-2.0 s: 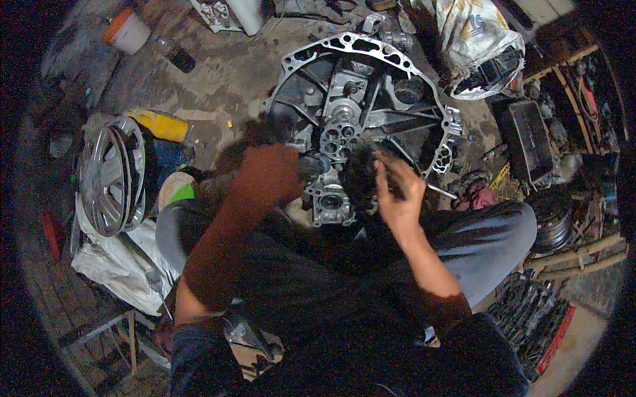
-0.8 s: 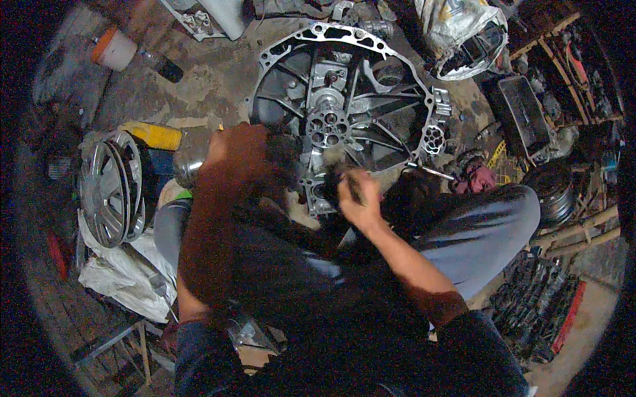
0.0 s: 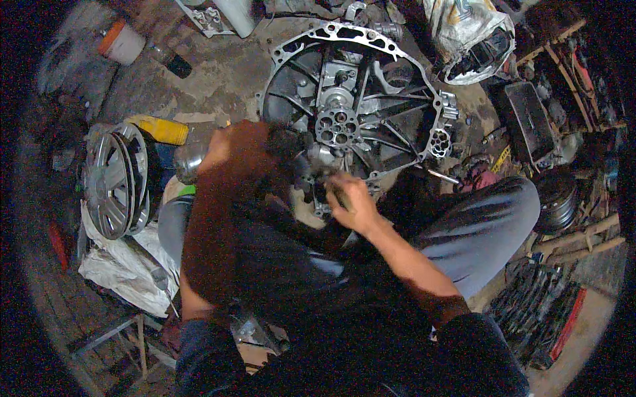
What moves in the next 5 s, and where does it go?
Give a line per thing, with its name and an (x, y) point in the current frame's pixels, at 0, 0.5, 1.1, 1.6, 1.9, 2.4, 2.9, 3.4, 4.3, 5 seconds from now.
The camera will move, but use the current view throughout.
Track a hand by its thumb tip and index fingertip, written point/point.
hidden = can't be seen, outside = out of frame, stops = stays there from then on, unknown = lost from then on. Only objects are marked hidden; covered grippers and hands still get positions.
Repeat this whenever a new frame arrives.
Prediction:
clear plastic bottle with blue cap: (243, 153) (236, 152) (236, 152) (239, 150) (237, 153) (235, 153) (253, 133) (293, 109) (296, 111) (291, 110)
wooden-handled cleaning brush: (329, 181) (328, 173) (335, 173) (341, 169) (338, 154) (328, 153) (398, 124) (395, 132) (400, 135) (400, 135)
left hand: (275, 160)/(264, 145) (264, 163)/(258, 145) (264, 159)/(255, 142) (270, 160)/(258, 142) (261, 160)/(251, 143) (260, 156)/(250, 143) (274, 134)/(268, 111) (303, 96)/(270, 77) (309, 102)/(276, 79) (338, 155)/(330, 147)
right hand: (331, 193)/(326, 177) (331, 179)/(325, 169) (337, 179)/(330, 165) (340, 172)/(332, 161) (336, 158)/(329, 147) (331, 159)/(323, 149) (392, 121)/(396, 116) (397, 131)/(405, 131) (439, 173)/(447, 149) (431, 108)/(439, 90)

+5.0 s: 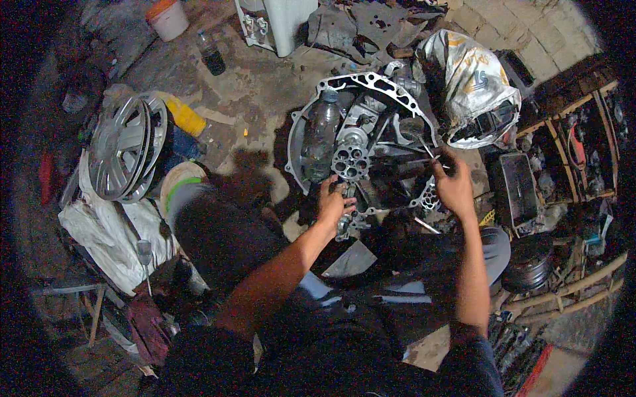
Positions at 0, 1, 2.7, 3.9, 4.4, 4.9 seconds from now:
small screwdriver: (431, 154) (389, 136) (377, 148) (355, 168) (350, 169) (349, 164)
left hand: (342, 186)/(336, 177) (339, 184)/(330, 174) (354, 177)/(341, 169) (323, 164)/(337, 160) stops
right hand: (433, 162)/(443, 149) (387, 139)/(393, 136) (377, 145)/(381, 143) (357, 176)/(357, 170) (353, 172)/(356, 171) (352, 169)/(354, 173)

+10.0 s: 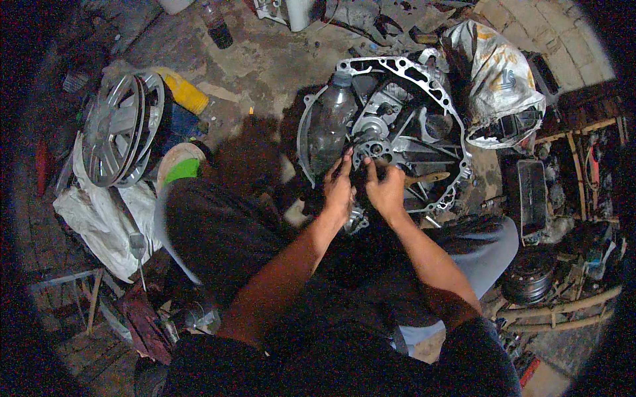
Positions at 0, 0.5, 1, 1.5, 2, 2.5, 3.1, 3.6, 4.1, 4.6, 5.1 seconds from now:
left hand: (346, 156)/(353, 152) (345, 156)/(351, 152) (336, 156)/(347, 151) stops
right hand: (369, 160)/(372, 164) (373, 159)/(376, 164) (367, 176)/(367, 161) (364, 180)/(360, 155) (367, 181)/(361, 150) (366, 183)/(362, 150) (366, 180)/(364, 151) (365, 180)/(359, 156) stops

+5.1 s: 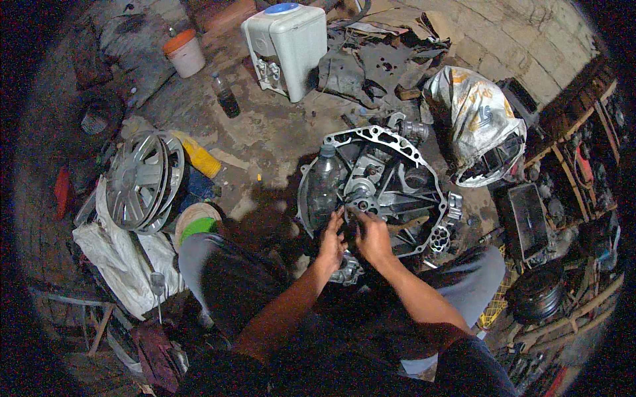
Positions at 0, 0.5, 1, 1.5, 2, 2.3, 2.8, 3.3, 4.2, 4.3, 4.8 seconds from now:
small screwdriver: (353, 210) (355, 210) (402, 195) (375, 186) (376, 200) (374, 200) (379, 198) (374, 201) (374, 196) stops
left hand: (333, 213)/(341, 209) (334, 212)/(342, 209) (348, 212)/(344, 207) (354, 219)/(353, 190) (363, 212)/(359, 196) stops
right hand: (361, 231)/(355, 212) (361, 227)/(357, 210) (407, 209)/(404, 185) (391, 206)/(383, 185) (387, 204)/(383, 199) (382, 210)/(383, 202) (386, 207)/(394, 201) (379, 211)/(387, 202) (378, 198)/(390, 197) (381, 204)/(389, 199) (382, 204)/(389, 195)

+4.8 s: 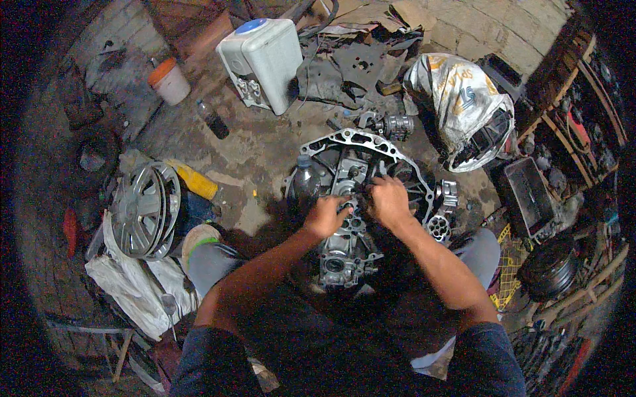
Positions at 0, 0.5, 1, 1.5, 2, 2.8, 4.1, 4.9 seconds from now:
right hand: (370, 204)/(375, 193) (369, 203)/(373, 193) (371, 204)/(381, 196) (368, 210)/(371, 198) (369, 212)/(374, 202) (365, 214)/(372, 206) (365, 211)/(370, 202) (364, 211)/(369, 199)

